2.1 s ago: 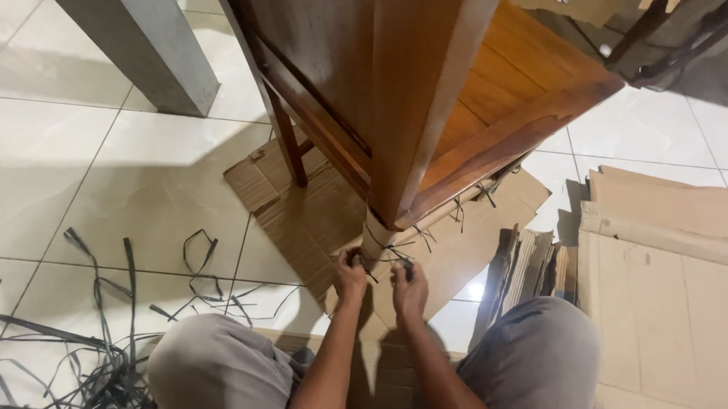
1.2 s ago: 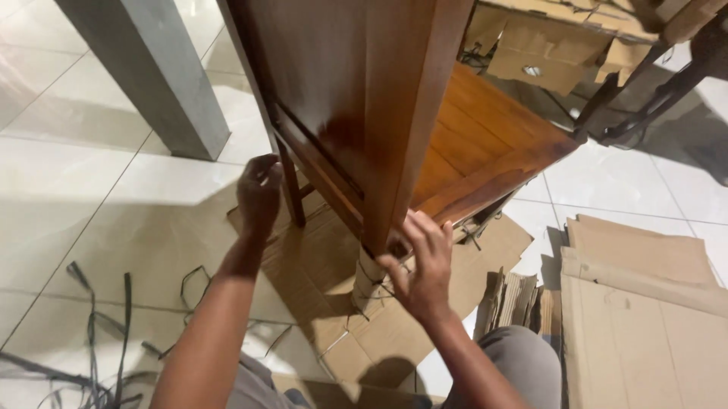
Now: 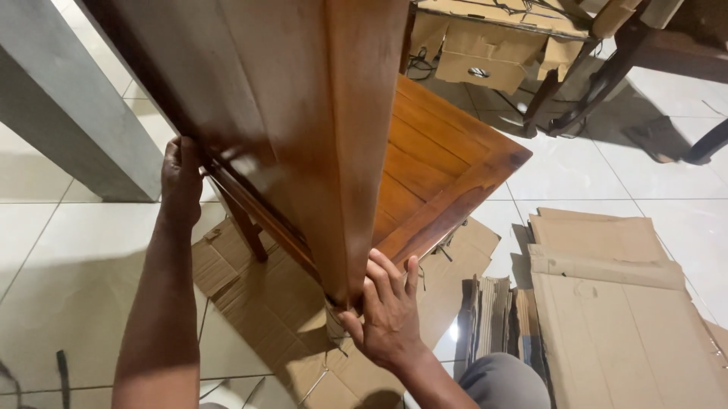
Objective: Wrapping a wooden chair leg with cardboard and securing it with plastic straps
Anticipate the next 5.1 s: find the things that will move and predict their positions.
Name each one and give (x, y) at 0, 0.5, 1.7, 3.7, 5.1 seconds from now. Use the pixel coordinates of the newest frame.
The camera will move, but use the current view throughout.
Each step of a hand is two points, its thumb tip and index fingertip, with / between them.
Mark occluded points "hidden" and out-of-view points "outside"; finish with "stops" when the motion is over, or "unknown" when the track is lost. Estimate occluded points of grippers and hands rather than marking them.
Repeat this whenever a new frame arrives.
wooden chair: (364, 176) (348, 152) (345, 161) (349, 185) (349, 185)
folded cardboard strip: hidden hidden hidden (487, 348) (415, 322)
left hand: (188, 137)/(203, 140) (197, 124)/(199, 132) (245, 237)/(244, 235) (415, 338)/(412, 330) (401, 356)/(395, 334)
right hand: (337, 307)/(353, 271) (371, 265)/(390, 229) (413, 248)/(463, 218) (476, 346)/(477, 351) (414, 348)/(405, 337)

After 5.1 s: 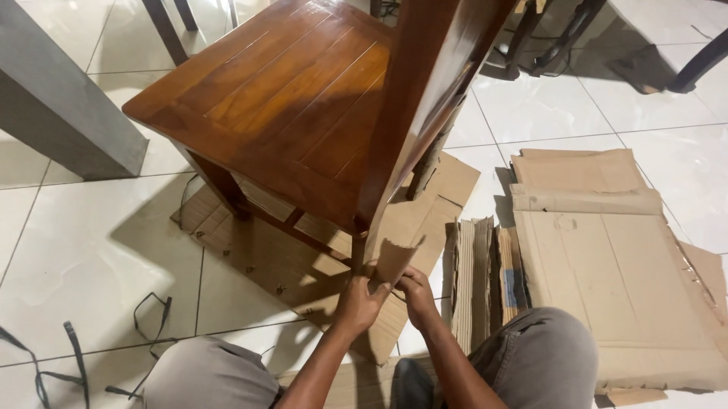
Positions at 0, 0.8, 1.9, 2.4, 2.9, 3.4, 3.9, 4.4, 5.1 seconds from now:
folded cardboard strip: (395, 259) (365, 258) (282, 250) (291, 234) (288, 235) (280, 223) (282, 215) stops
left hand: (383, 291)/(378, 273) (356, 269)/(352, 265) (302, 249)/(295, 262) (301, 226)/(298, 237) (309, 225)/(310, 239) (305, 234)/(295, 239) (307, 236)/(298, 248) (356, 284)/(354, 285) (438, 322)/(439, 319)
right hand: (395, 282)/(385, 273) (373, 274)/(374, 267) (330, 288)/(332, 265) (350, 304)/(353, 278) (400, 300)/(401, 295) (451, 301)/(455, 301) (470, 320)/(484, 312) (474, 318)/(477, 312) (479, 320)/(479, 322)

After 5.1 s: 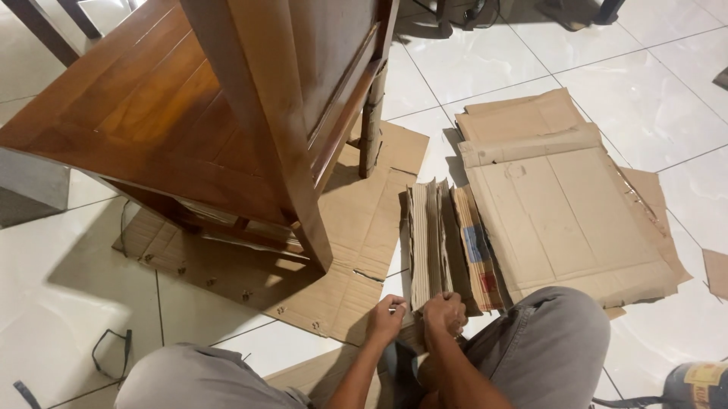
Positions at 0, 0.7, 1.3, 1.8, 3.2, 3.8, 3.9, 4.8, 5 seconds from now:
corrugated cardboard strip: (423, 250) (413, 245) (373, 245) (295, 269) (297, 250) (299, 248) stops
left hand: (402, 307)/(404, 303) (392, 290)/(394, 274) (348, 257)/(357, 265) (275, 271)/(286, 253) (314, 247)/(301, 233) (311, 241)/(308, 236) (313, 244)/(310, 239) (320, 238)/(305, 230) (315, 236)/(305, 228)
right hand: (443, 296)/(444, 297) (420, 276)/(416, 275) (369, 258)/(392, 226) (291, 280)/(304, 260) (302, 266)/(307, 229) (302, 264)/(312, 238) (301, 264)/(314, 236) (312, 271)/(313, 241) (311, 271)/(311, 245)

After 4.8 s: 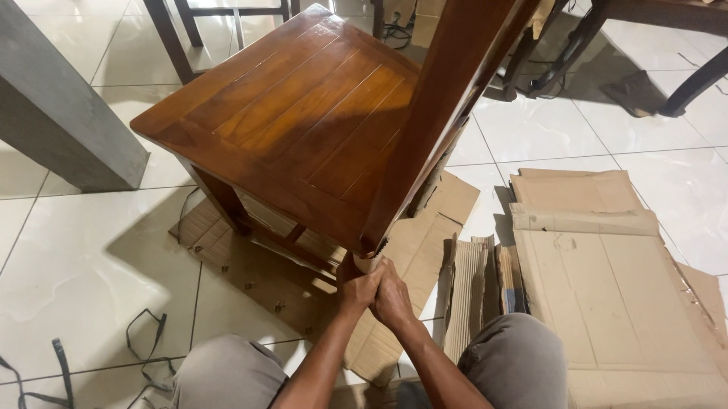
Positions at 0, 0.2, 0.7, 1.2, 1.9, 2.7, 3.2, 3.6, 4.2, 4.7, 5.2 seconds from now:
left hand: (392, 262)/(375, 252) (388, 259)/(377, 251) (392, 264)/(381, 255) (403, 272)/(374, 249) (390, 288)/(352, 256) (311, 307)/(297, 299) (256, 372)/(237, 371) outside (234, 395)/(212, 391) (212, 396)/(208, 393) (182, 402)/(170, 403)
right hand: (370, 292)/(374, 264) (370, 292)/(374, 266) (379, 295)/(380, 272) (369, 295)/(380, 275) (370, 309)/(385, 292) (350, 361)/(371, 363) (305, 406)/(319, 393) outside/(310, 408) outside outside outside

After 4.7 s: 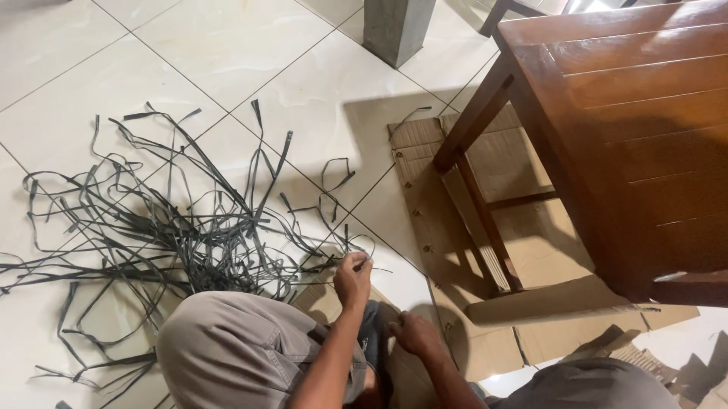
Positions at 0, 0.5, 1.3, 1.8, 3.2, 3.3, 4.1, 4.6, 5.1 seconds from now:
black plastic strap: hidden hidden (292, 239) (382, 217) (391, 275) (393, 278) (415, 276) (421, 278) (429, 269)
left hand: (369, 263)/(366, 258) (343, 247)/(334, 239) (304, 247)/(300, 251) (381, 240)/(378, 238) (367, 264)/(370, 261) (364, 260)/(366, 258) (384, 280)/(391, 280) (382, 289)/(382, 287) (381, 271)/(383, 273)
right hand: (392, 326)/(397, 333) (394, 327)/(398, 333) (395, 323)/(398, 327) (397, 322)/(400, 326) (414, 305)/(413, 301) (418, 306)/(415, 303) (441, 289)/(437, 290) (425, 308)/(421, 305) (448, 288)/(445, 282)

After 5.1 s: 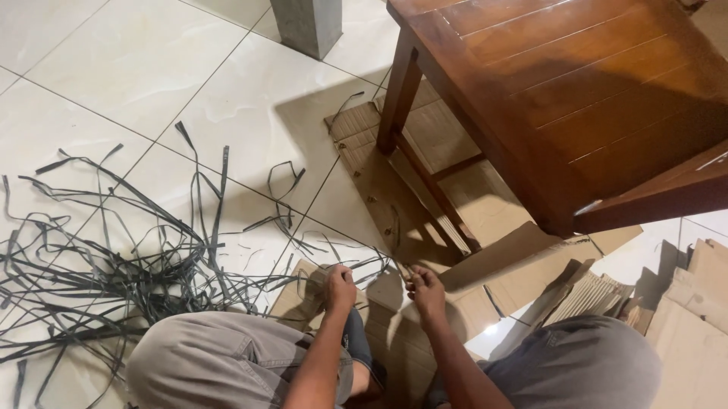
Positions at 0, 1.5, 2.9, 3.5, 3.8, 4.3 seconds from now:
corrugated cardboard strip: (498, 257) (498, 257) (498, 257) (498, 257) (511, 262) (519, 261)
black plastic strap: (395, 261) (403, 273) (441, 258) (562, 298) (586, 299) (546, 305)
thin black plastic strap: (358, 265) (338, 227) (358, 241) stops
left hand: (351, 276)/(353, 277) (323, 254)/(322, 252) (436, 274)/(438, 276) (515, 279)/(503, 248) (526, 277)/(511, 254) (519, 257)/(519, 252)
right hand: (416, 277)/(413, 271) (426, 283)/(421, 281) (442, 263)/(438, 263) (572, 305)/(564, 298) (585, 309)/(593, 301) (538, 271)/(563, 256)

